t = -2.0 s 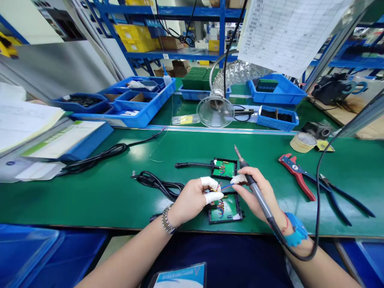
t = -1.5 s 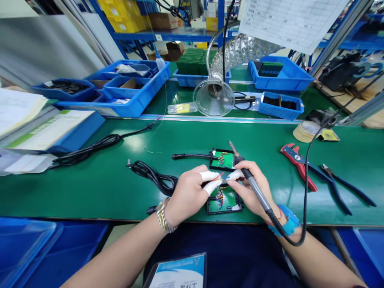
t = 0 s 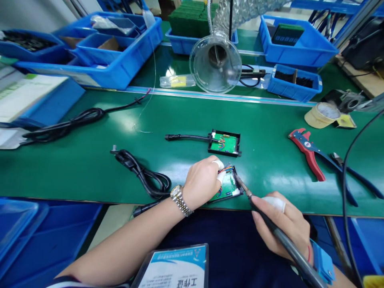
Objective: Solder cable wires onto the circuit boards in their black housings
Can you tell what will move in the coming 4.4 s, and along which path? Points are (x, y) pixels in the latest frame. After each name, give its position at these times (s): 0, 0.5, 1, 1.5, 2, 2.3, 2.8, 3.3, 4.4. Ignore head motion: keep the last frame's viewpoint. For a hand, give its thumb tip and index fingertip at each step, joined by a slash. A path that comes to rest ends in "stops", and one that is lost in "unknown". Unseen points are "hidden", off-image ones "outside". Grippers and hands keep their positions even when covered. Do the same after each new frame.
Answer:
soldering iron: (273, 227) (264, 222) (260, 222) (262, 221) (265, 219) (265, 218) (268, 216) (262, 218) (265, 201)
right hand: (257, 211)/(254, 197) (246, 203)/(242, 189) (244, 204)/(241, 188) (246, 203)/(243, 189) (248, 201)/(244, 189) (246, 200)/(243, 188) (248, 196)/(245, 187) (244, 199)/(242, 186) (243, 198)/(250, 181)

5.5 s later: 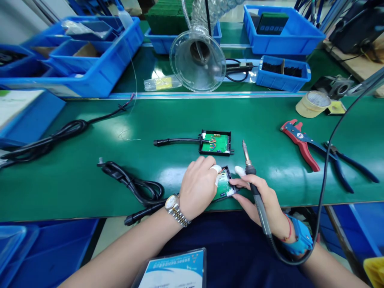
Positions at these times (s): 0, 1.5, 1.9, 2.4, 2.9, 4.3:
soldering iron: (257, 198) (257, 224) (256, 226) (258, 225) (262, 222) (255, 195)
left hand: (216, 172)/(218, 174) (209, 177)/(216, 177) (211, 176)/(215, 177) (215, 174)/(217, 176) (214, 174)/(217, 176) (212, 176)/(217, 177)
right hand: (238, 196)/(241, 180) (242, 208)/(234, 195) (241, 207)/(233, 194) (241, 206)/(234, 193) (243, 203)/(234, 191) (237, 197)/(236, 179)

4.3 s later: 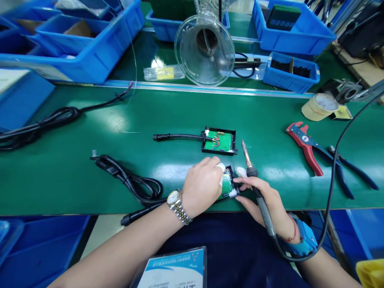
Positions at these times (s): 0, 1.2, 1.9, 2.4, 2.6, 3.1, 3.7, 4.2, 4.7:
soldering iron: (260, 198) (259, 200) (259, 200) (259, 199) (259, 199) (259, 199) (260, 200) (282, 239) (277, 235)
left hand: (215, 175)/(220, 177) (213, 180)/(223, 173) (214, 174)/(221, 164) (224, 182)/(220, 187) (220, 179)/(223, 172) (219, 185)/(222, 191) (221, 186)/(222, 194) stops
right hand: (240, 199)/(241, 181) (240, 199)/(241, 182) (241, 198)/(241, 182) (241, 198)/(240, 182) (241, 199)/(240, 182) (241, 198)/(240, 182) (242, 200)/(242, 183) (265, 219)/(255, 209) (256, 215)/(247, 205)

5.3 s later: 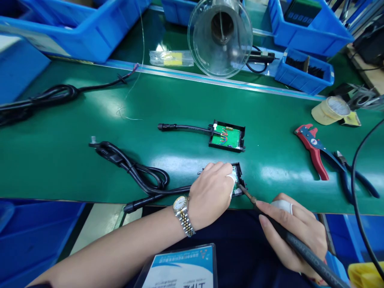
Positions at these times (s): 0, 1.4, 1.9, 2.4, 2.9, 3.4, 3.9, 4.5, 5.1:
soldering iron: (287, 236) (269, 203) (269, 204) (268, 203) (268, 202) (267, 204) (267, 203) (297, 230) (288, 235)
left hand: (230, 183)/(227, 191) (228, 186)/(232, 193) (230, 193)/(227, 193) (227, 192)/(233, 195) (232, 197)/(227, 193) (231, 183)/(226, 189) stops
right hand: (267, 216)/(258, 206) (249, 198)/(251, 182) (250, 197)/(251, 182) (249, 198)/(249, 181) (249, 198)/(250, 182) (248, 197)/(250, 181) (248, 197)/(249, 181) (274, 212)/(275, 199) (267, 214)/(258, 205)

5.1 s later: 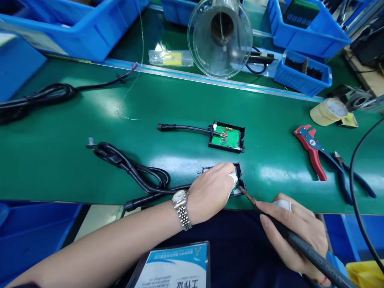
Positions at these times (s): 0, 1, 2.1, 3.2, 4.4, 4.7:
soldering iron: (288, 235) (296, 235) (271, 202) (271, 198) (294, 227) (291, 225)
left hand: (232, 183)/(230, 188) (234, 182)/(231, 188) (225, 185)/(222, 195) (234, 186)/(236, 189) (230, 185)/(229, 191) (231, 185)/(230, 193)
right hand: (267, 215)/(258, 205) (276, 217)/(267, 205) (251, 198)/(257, 181) (249, 190)/(254, 177) (271, 211)/(259, 204) (270, 210)/(257, 204)

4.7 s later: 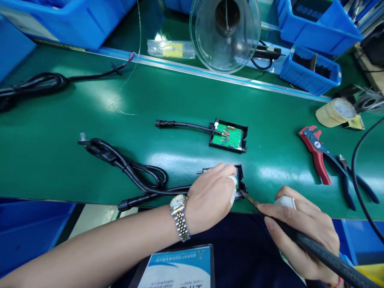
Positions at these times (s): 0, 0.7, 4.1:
thin silver solder wire: (140, 37) (140, 37) (180, 63)

